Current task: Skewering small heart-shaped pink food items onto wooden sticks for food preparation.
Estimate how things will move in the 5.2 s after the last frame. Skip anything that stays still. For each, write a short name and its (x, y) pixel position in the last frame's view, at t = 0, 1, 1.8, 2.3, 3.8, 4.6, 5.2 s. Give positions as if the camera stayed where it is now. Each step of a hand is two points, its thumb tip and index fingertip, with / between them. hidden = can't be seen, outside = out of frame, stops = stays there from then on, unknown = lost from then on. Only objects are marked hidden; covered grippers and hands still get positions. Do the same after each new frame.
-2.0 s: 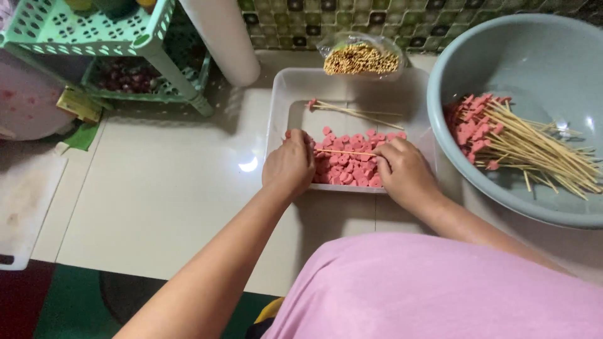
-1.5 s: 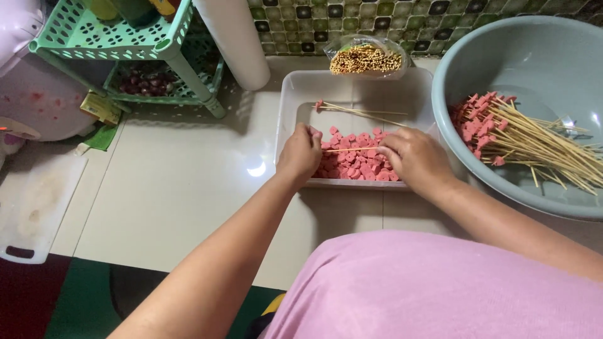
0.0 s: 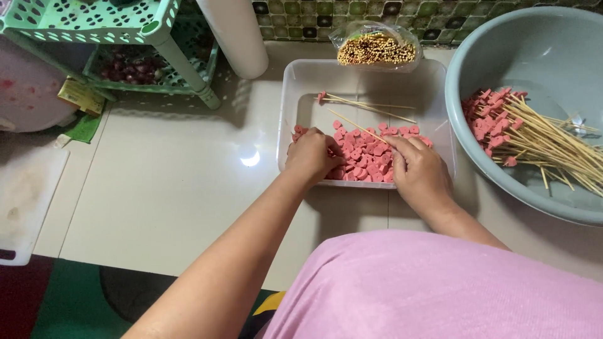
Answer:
thin wooden skewer: (366, 131) (363, 130) (358, 136) (356, 138) (357, 126) (356, 124) (353, 124)
left hand: (343, 163)/(339, 155) (332, 144)/(327, 142) (333, 143)/(328, 142) (331, 142)/(327, 144) (327, 130)/(322, 131) (321, 126)/(320, 122) (309, 109)/(318, 107)
right hand: (397, 153)/(385, 143) (395, 151)/(384, 142) (390, 154)/(379, 146) (391, 156)/(380, 145) (385, 144)/(373, 136) (389, 146)/(377, 132) (389, 148)/(376, 132)

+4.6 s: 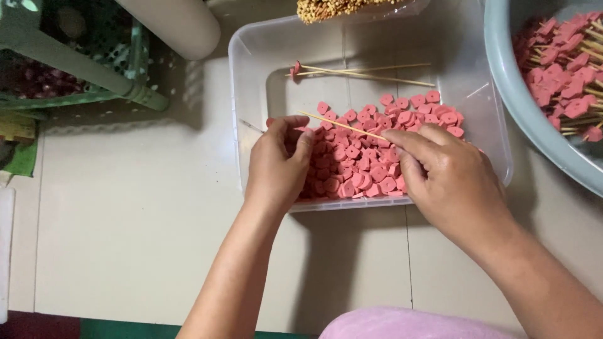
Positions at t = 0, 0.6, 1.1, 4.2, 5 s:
thin wooden skewer: (358, 131) (353, 130) (357, 133) (348, 110) (348, 110)
small pink heart-shaped piece: hidden (291, 111) (297, 114) (299, 122) (299, 122)
left hand: (308, 136)/(306, 126) (287, 115)/(300, 106) (285, 112)/(298, 104) (346, 171)/(342, 167) (330, 149)/(324, 145)

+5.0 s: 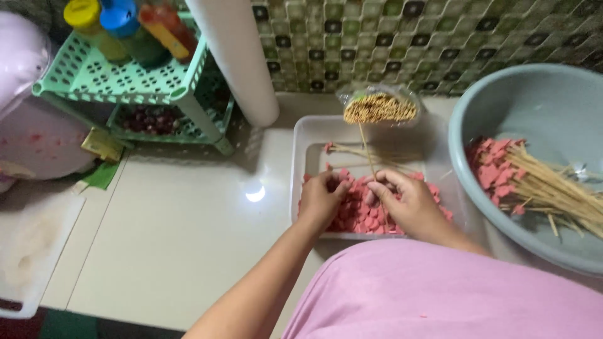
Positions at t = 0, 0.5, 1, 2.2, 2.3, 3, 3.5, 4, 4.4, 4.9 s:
thin wooden skewer: (368, 155) (382, 170) (376, 181) (382, 187) (382, 188) (359, 141) (367, 138) stops
small pink heart-shaped piece: hidden hidden (337, 176) (347, 180) (349, 180) (338, 143) stops
left hand: (350, 186)/(344, 185) (347, 182)/(345, 179) (348, 184)/(348, 177) (351, 187)/(347, 177) (352, 187)/(345, 175) (348, 208)/(344, 199) (348, 204)/(345, 198) (353, 201)/(351, 196) stops
right hand: (369, 186)/(368, 186) (409, 192)/(390, 177) (406, 204)/(388, 191) (409, 205)/(390, 194) (410, 205)/(391, 193) (397, 162)/(384, 160) (376, 137)/(374, 132) (377, 107)/(387, 111) (379, 109)/(381, 110) (384, 110)/(389, 106)

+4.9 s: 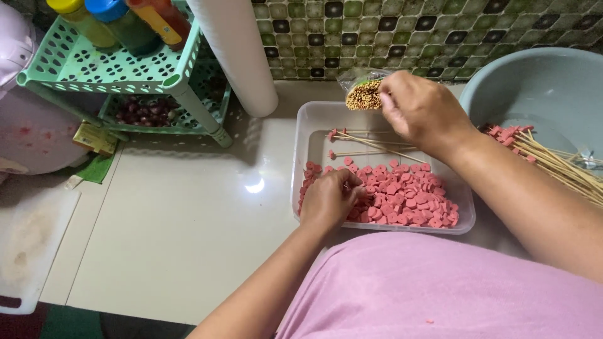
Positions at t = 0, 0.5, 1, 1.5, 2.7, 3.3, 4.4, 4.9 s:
thin wooden skewer: hidden (457, 94) (403, 159) (380, 199) (378, 181) (375, 157) (368, 145) (379, 148)
small pink heart-shaped piece: hidden hidden (321, 159) (334, 159) (332, 161) (332, 140) stops
left hand: (358, 192)/(355, 188) (352, 184)/(348, 185) (317, 160)/(322, 160) (335, 158)/(337, 159) (333, 167)/(332, 156) (346, 181)/(346, 174) (354, 196)/(354, 190) (354, 197)/(352, 191)
right hand: (386, 94)/(392, 90) (529, 52)/(540, 36) (469, 149)/(472, 144) (411, 214)/(402, 202) (407, 198)/(399, 190) (419, 179)/(398, 177) (386, 154)/(381, 141) (390, 112)/(388, 97)

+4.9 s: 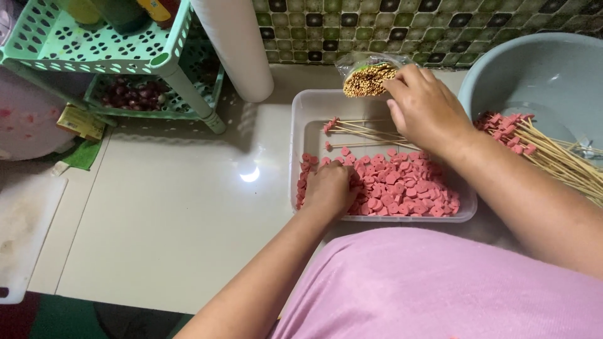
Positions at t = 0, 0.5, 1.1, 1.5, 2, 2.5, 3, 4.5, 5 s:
thin wooden skewer: hidden hidden hidden hidden hidden (426, 38) (411, 131) (376, 167) (370, 166)
left hand: (354, 188)/(352, 182) (339, 171)/(337, 163) (340, 176)/(335, 166) (339, 176)/(334, 166) (340, 177)/(335, 166) (347, 172)/(342, 177) (345, 174)/(348, 171) (332, 148)/(333, 131) (332, 150)/(336, 132)
right hand: (394, 100)/(391, 84) (398, 94)/(396, 86) (390, 88)/(393, 86) (384, 87)/(385, 81) (383, 73)/(383, 65) outside/(436, 2) (435, 81)/(425, 73) (404, 187)/(387, 171) (399, 190)/(383, 173)

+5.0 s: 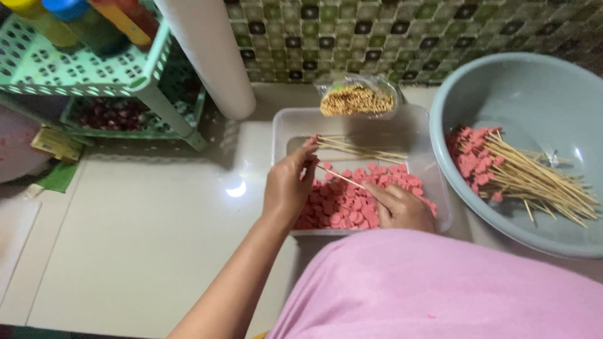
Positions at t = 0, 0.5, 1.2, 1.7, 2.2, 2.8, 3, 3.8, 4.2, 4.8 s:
thin wooden skewer: (351, 182) (355, 186) (359, 160) (344, 157) hidden hidden hidden hidden hidden hidden
small pink heart-shaped piece: (312, 161) (320, 172) (321, 145) (305, 156) hidden hidden hidden hidden hidden hidden
left hand: (313, 168)/(316, 150) (315, 177)/(317, 153) (336, 188)/(327, 191) (334, 201)/(325, 201) (344, 190)/(334, 168) (349, 185)/(337, 169) (349, 185)/(339, 169) (357, 201)/(344, 194) (357, 204)/(344, 200) (356, 202)/(346, 200)
right hand: (380, 203)/(363, 188) (380, 202)/(362, 187) (393, 180)/(377, 181) (356, 173)/(347, 170) (340, 159)/(326, 153) (343, 165)/(334, 161) (356, 171)/(347, 164) (396, 196)/(387, 190) (390, 192)/(386, 188) (396, 193)/(391, 186)

